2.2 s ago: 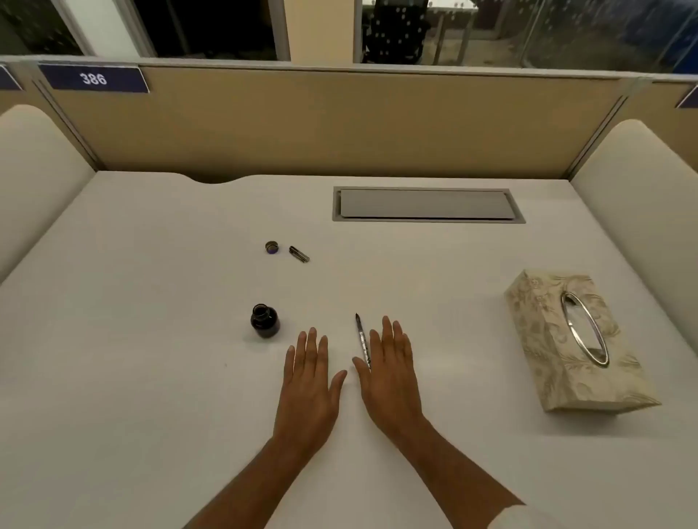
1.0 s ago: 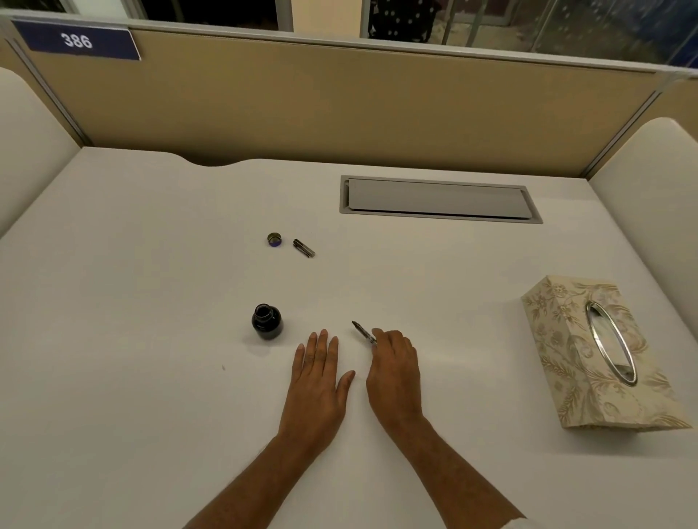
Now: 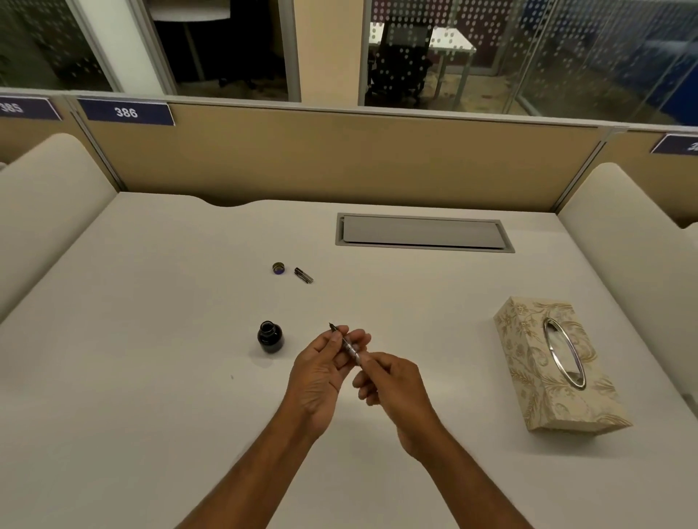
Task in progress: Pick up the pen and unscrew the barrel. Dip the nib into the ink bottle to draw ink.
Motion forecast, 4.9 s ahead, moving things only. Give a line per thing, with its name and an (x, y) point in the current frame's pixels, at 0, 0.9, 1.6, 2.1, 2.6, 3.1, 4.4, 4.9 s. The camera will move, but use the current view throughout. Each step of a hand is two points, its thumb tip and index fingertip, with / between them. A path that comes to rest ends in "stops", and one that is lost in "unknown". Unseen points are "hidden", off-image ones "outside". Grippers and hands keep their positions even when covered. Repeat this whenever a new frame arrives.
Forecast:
black pen nib section with red-tipped converter: (342, 338) (343, 346) (345, 347) (345, 348) (349, 353) (348, 353) (313, 331) (309, 351)
silver pen barrel: (354, 356) (360, 365) (372, 384) (369, 389) (371, 395) (371, 400) (372, 364) (358, 345)
left hand: (337, 335)/(349, 330) (336, 340)/(344, 333) (338, 338)/(347, 333) (339, 339)/(348, 334) (343, 342)/(353, 338) (344, 342)/(353, 339) (298, 316)/(305, 311) (295, 336)/(302, 330)
right hand: (364, 353)/(350, 365) (374, 365)/(363, 373) (362, 368)/(359, 370) (357, 373)/(353, 375) (358, 378)/(357, 381) (357, 383)/(355, 383) (376, 374)/(375, 367) (363, 344)/(356, 346)

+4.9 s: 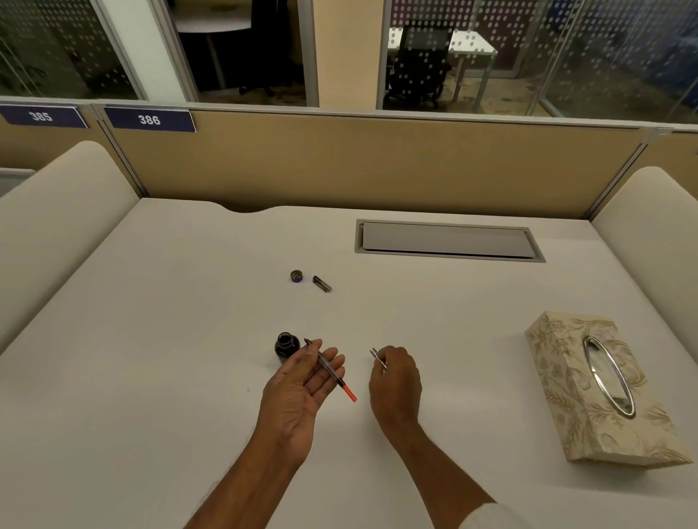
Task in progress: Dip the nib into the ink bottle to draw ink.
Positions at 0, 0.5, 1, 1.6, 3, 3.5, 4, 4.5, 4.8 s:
black pen nib section with red-tipped converter: (329, 368) (332, 376) (326, 381) (326, 384) (300, 343) (293, 336) (291, 335) stops
left hand: (315, 352)/(323, 345) (318, 359)/(325, 352) (312, 364)/(320, 357) (314, 366)/(322, 361) (295, 338)/(304, 336) (296, 335)/(307, 331) (295, 337)/(308, 331) (291, 334)/(305, 328) (291, 334)/(303, 326)
right hand: (385, 359)/(378, 361) (380, 366)/(378, 369) (374, 370)/(381, 359) (377, 373)/(387, 360) (316, 347)/(315, 367) (304, 338)/(302, 344) (301, 333)/(298, 338) (297, 329)/(296, 333) (293, 330)/(294, 330)

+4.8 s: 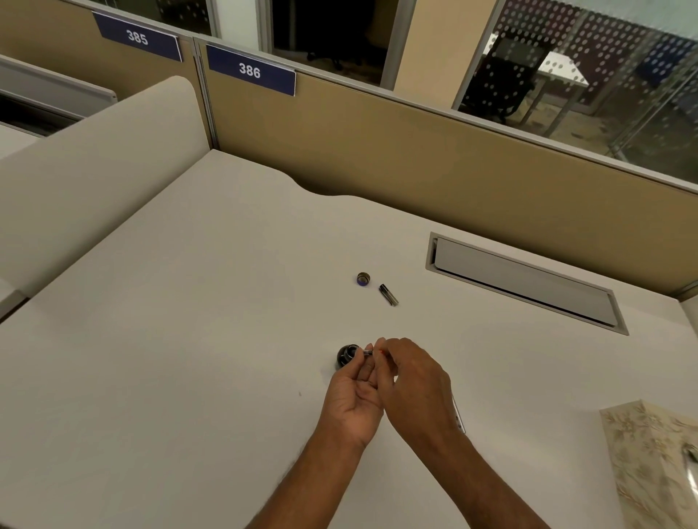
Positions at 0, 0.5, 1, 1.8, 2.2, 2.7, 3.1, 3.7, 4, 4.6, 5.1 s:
right hand: (379, 353)/(378, 352) (379, 350)/(380, 367) (381, 351)/(380, 367) (378, 354)/(373, 355) (376, 350)/(374, 353) (378, 347)/(376, 356) stops

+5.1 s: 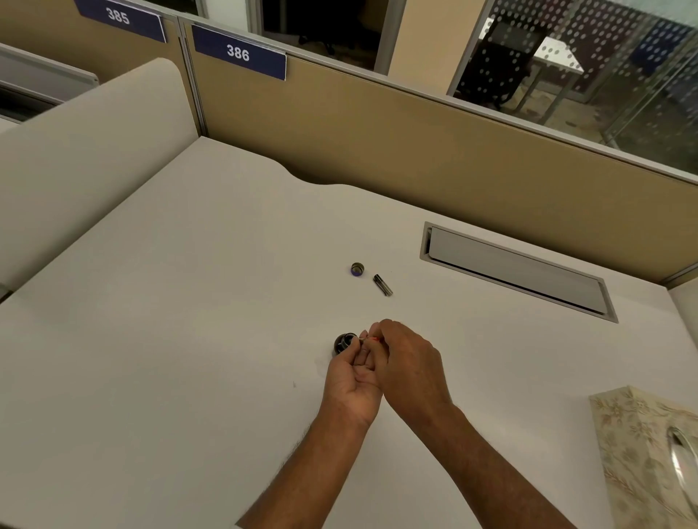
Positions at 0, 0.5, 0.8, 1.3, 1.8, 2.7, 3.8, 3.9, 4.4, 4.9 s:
black pen nib section with red-tipped converter: (362, 341) (363, 342) (363, 342) (363, 342) (363, 342) (362, 343) (364, 344) (365, 343) (368, 346) (379, 353)
right hand: (372, 334)/(375, 345) (374, 333)/(375, 346) (374, 333)/(374, 343) (375, 332)/(375, 345) (377, 332)/(378, 347) (374, 333)/(376, 345) (378, 346)/(366, 347) (383, 343)/(368, 345) (391, 349)/(377, 345) (402, 364)/(390, 360)

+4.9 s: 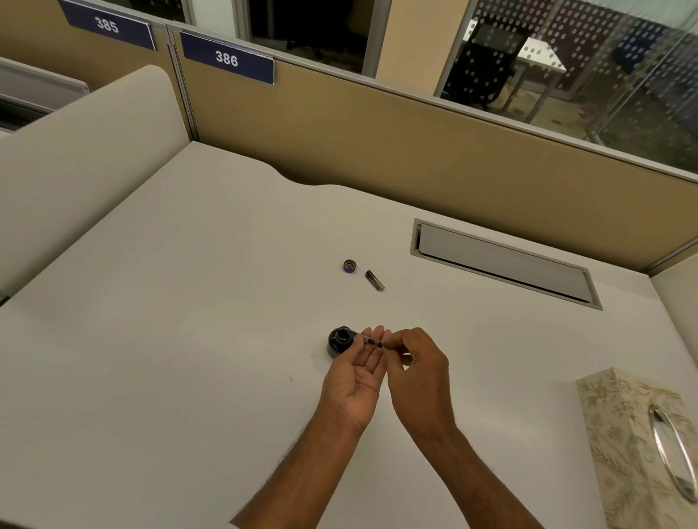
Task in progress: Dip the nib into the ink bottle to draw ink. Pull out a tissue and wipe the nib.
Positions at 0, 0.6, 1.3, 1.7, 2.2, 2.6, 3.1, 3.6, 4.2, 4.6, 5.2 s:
black pen nib section with red-tipped converter: (371, 342) (380, 360) (461, 415) (559, 469) (629, 511) (644, 500) (650, 495) (664, 497) (660, 497) (661, 497) (671, 486)
ink-stained white tissue: hidden hidden hidden hidden hidden hidden hidden (693, 445) (682, 443) (697, 436) outside
left hand: (364, 338)/(376, 333) (376, 348)/(381, 342) (473, 406)/(477, 401) (562, 457)/(569, 455) (636, 498)/(633, 498) (649, 485)/(652, 489) (651, 479)/(660, 487) (667, 482)/(678, 492) (661, 480)/(674, 491) (662, 479)/(678, 492) (671, 469)/(681, 477)
right hand: (393, 352)/(382, 348) (400, 389)/(396, 380) (465, 455)/(468, 454) (623, 515)/(630, 523) outside (683, 451)/(677, 451) (679, 450)/(665, 426) (691, 454)/(696, 448) (684, 443)/(681, 443) (685, 441)/(691, 445) outside

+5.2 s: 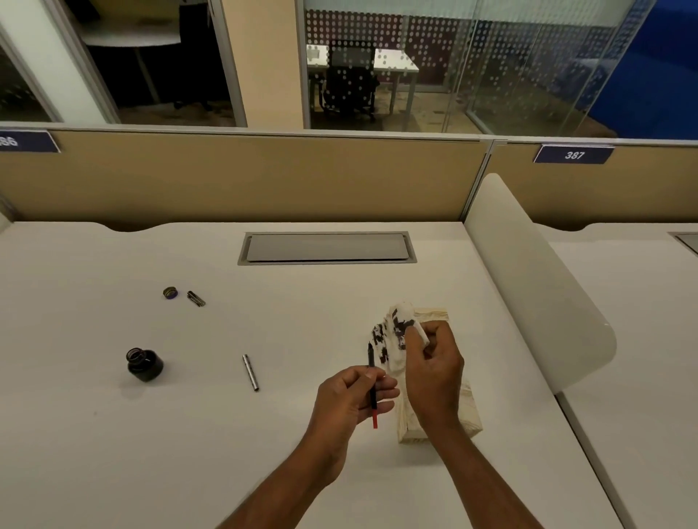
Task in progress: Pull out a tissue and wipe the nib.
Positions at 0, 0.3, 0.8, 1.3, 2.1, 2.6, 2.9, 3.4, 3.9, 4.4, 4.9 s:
black pen nib section with red-tipped converter: (373, 386) (321, 385) (268, 378) (251, 391) (260, 400) (256, 405) (256, 407) (251, 431) (255, 435) (240, 422) (232, 428)
ink-stained white tissue: (394, 337) (359, 332) (290, 344) (276, 341) (267, 343) (248, 355) (240, 362) (234, 387) (246, 387) (258, 384) (263, 381)
left hand: (369, 373)/(384, 376) (314, 372)/(333, 371) (262, 361)/(282, 360) (246, 372)/(266, 371) (262, 383)/(275, 376) (255, 389)/(274, 387) (252, 396)/(276, 395) (249, 406)/(278, 413) (257, 407)/(281, 419) (259, 406)/(261, 393) (260, 406)/(262, 401)
right hand: (413, 330)/(412, 336) (385, 321)/(383, 327) (304, 340)/(300, 348) (282, 352)/(278, 349) (277, 353)/(273, 350) (277, 369)/(252, 359) (275, 361)/(254, 367) (236, 384)/(228, 377) (255, 372)/(240, 387) (264, 383)/(247, 387) (274, 375)/(257, 374)

